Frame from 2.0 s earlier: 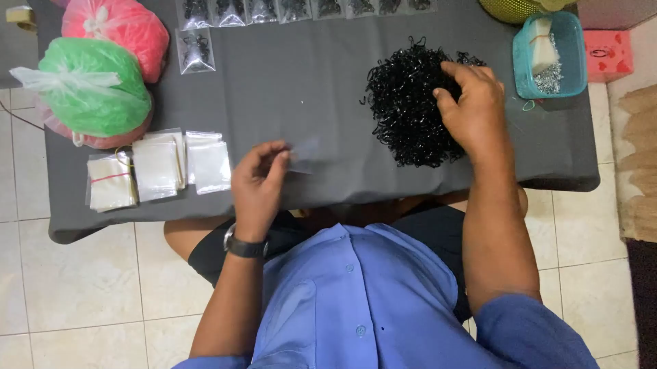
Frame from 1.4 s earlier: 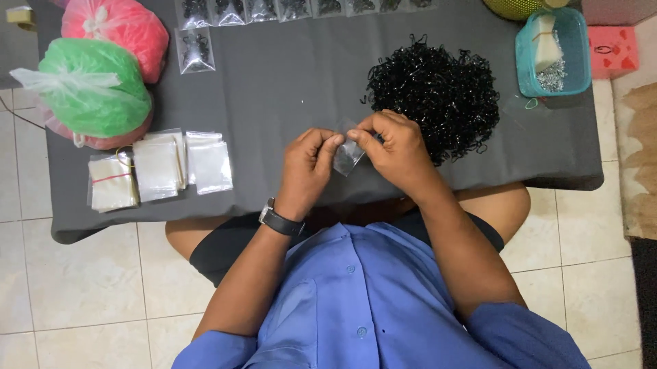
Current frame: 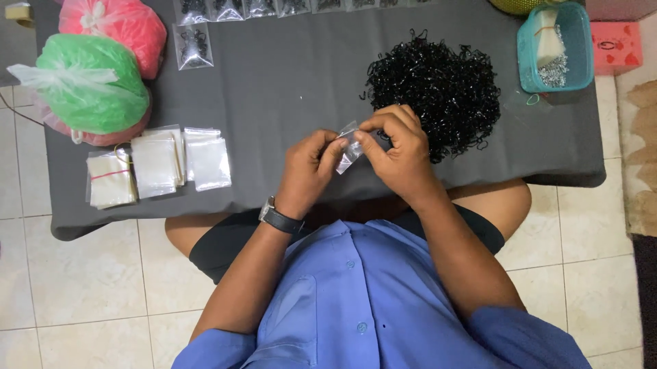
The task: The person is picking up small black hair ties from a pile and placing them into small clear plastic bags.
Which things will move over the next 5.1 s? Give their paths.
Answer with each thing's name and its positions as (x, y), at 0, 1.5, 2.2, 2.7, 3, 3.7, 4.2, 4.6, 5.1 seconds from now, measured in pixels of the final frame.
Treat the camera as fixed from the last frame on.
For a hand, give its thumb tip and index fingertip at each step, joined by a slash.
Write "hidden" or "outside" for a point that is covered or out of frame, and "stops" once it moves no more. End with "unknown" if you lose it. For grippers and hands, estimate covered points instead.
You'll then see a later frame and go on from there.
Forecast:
small clear plastic bag: (349, 150) (359, 118) (345, 103) (347, 100) (347, 99) (347, 106) (349, 110) (351, 107) (352, 103)
small bunch of black hair ties: hidden hidden hidden hidden (385, 98) (349, 107) (342, 125) (338, 122) (338, 119)
left hand: (344, 141)/(341, 144) (364, 137)/(359, 103) (356, 120)/(338, 81) (353, 120)/(333, 79) (355, 122)/(334, 80) (359, 129)/(343, 86) (357, 130)/(352, 87) (359, 125)/(345, 83) (358, 127)/(345, 84)
right hand: (356, 129)/(362, 127) (368, 130)/(363, 106) (380, 93)/(378, 94) (397, 106)/(398, 100) (390, 93)/(390, 92) (355, 112)/(353, 104) (352, 127)/(351, 124) (385, 100)/(379, 94) (395, 100)/(408, 76)

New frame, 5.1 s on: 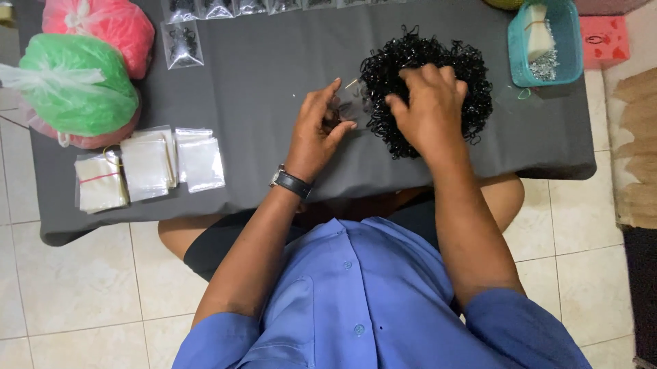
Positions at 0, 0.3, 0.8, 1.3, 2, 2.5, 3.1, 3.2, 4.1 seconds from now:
small clear plastic bag: (346, 100) (354, 88) (357, 83) stops
small bunch of black hair ties: (333, 117) (339, 101) (348, 93) (351, 95) (346, 93) (351, 92) stops
left hand: (352, 124)/(338, 81) (355, 109)/(340, 64) (360, 105)/(345, 60) (365, 111)/(356, 65) (363, 104)/(346, 61) (363, 106)/(349, 62) (363, 104)/(345, 61) (364, 104)/(344, 59) (363, 108)/(349, 63)
right hand: (389, 97)/(402, 73) (402, 87)/(405, 85) (378, 66)/(373, 65) (368, 76)/(367, 76) (388, 64)/(384, 63) (393, 71)/(393, 71) (396, 63)/(387, 58) (384, 83)/(388, 67) (381, 68)/(373, 66)

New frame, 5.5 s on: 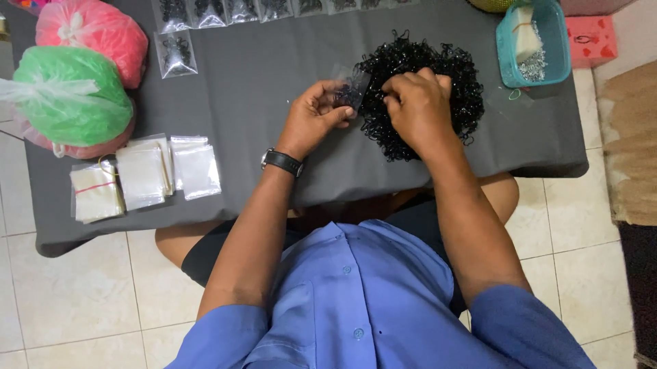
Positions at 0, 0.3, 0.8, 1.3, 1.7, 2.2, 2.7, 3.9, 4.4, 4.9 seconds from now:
right hand: (388, 98)/(386, 93) (388, 76)/(385, 72) (374, 75)/(355, 59) (382, 101)/(379, 93) (392, 86)/(386, 82) (380, 72)/(365, 63) (391, 100)/(387, 96) (364, 78)/(357, 78) (378, 65)/(367, 63) (371, 115)/(370, 107)

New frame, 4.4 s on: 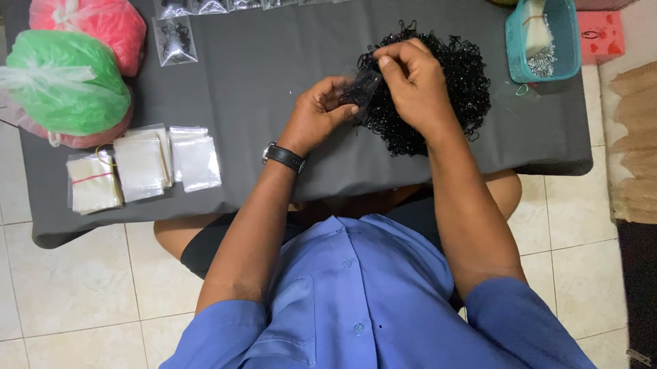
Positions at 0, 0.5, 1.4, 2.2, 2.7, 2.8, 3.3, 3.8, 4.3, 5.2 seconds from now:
small clear plastic bag: (360, 93) (347, 88) (352, 92) (355, 90) (347, 88) (344, 87) (338, 93) (342, 96) (346, 97) (347, 104)
small bunch of black hair ties: (357, 95) (344, 90) (351, 94) (354, 92) (347, 88) (344, 86) (338, 91) (342, 97) (343, 101) (344, 104)
left hand: (355, 108)/(356, 83) (351, 101)/(347, 78) (355, 112)/(354, 81) (351, 102)/(348, 78) (340, 87)/(340, 78) (340, 87)/(339, 79) (345, 94)/(333, 64) (347, 99)/(335, 61) (354, 108)/(350, 69) (356, 114)/(351, 69)
right hand: (385, 58)/(373, 56) (376, 109)/(376, 101) (370, 76)/(356, 62) (401, 66)/(393, 59) (362, 119)/(359, 116) (340, 138)/(342, 129) (355, 125)/(363, 110) (362, 123)/(364, 112) (356, 92)/(354, 88) (356, 95)/(362, 92)

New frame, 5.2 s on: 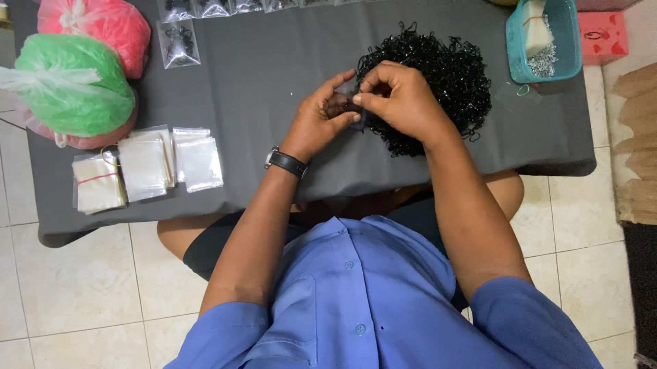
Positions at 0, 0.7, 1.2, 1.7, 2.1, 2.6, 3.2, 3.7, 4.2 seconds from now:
small clear plastic bag: (349, 106) (344, 93) (330, 81) (243, 51) (210, 45) (211, 41) (217, 41) stops
small bunch of black hair ties: (346, 106) (345, 94) (333, 84) (247, 48) (216, 44) (211, 37) (221, 39) stops
left hand: (358, 116)/(353, 72) (346, 100)/(340, 66) (328, 85)/(322, 60) (245, 48)/(249, 42) (204, 36)/(171, 6) (267, 77)/(247, 48) (269, 96)/(268, 67) (214, 160)/(197, 143) (211, 160)/(202, 154)
right hand: (357, 97)/(364, 94) (419, 84)/(421, 66) (350, 133)/(356, 108) (336, 139)/(344, 112) (337, 141)/(345, 114) (323, 133)/(337, 99) (401, 107)/(403, 92) (380, 113)/(377, 98) (407, 101)/(414, 73)

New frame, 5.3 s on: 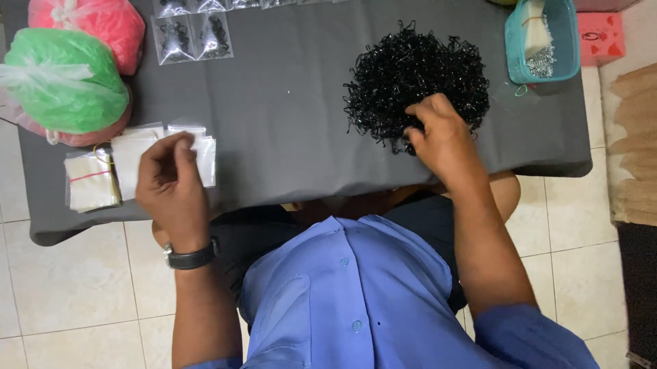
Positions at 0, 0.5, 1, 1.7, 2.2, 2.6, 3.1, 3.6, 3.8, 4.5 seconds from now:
small clear plastic bag: (190, 149) (295, 146) (339, 141) (348, 124) (356, 139) (349, 139) (344, 147) (346, 125) (351, 121) (333, 77)
left hand: (184, 141)/(180, 137) (293, 136)/(294, 133) (339, 135)/(332, 121) (337, 126)/(327, 108) (350, 134)/(352, 135) (343, 131)/(343, 127) (348, 139)/(347, 119) (358, 147)/(345, 101) (355, 133)/(352, 97) (338, 91)/(329, 57)
right hand: (410, 133)/(407, 112) (409, 85)/(404, 72) (346, 128)/(349, 130) (361, 111)/(359, 104) (354, 126)/(359, 112) (360, 125)/(363, 121) (351, 140)/(347, 136) (357, 124)/(341, 121) (358, 119)/(344, 111) (397, 77)/(397, 78)

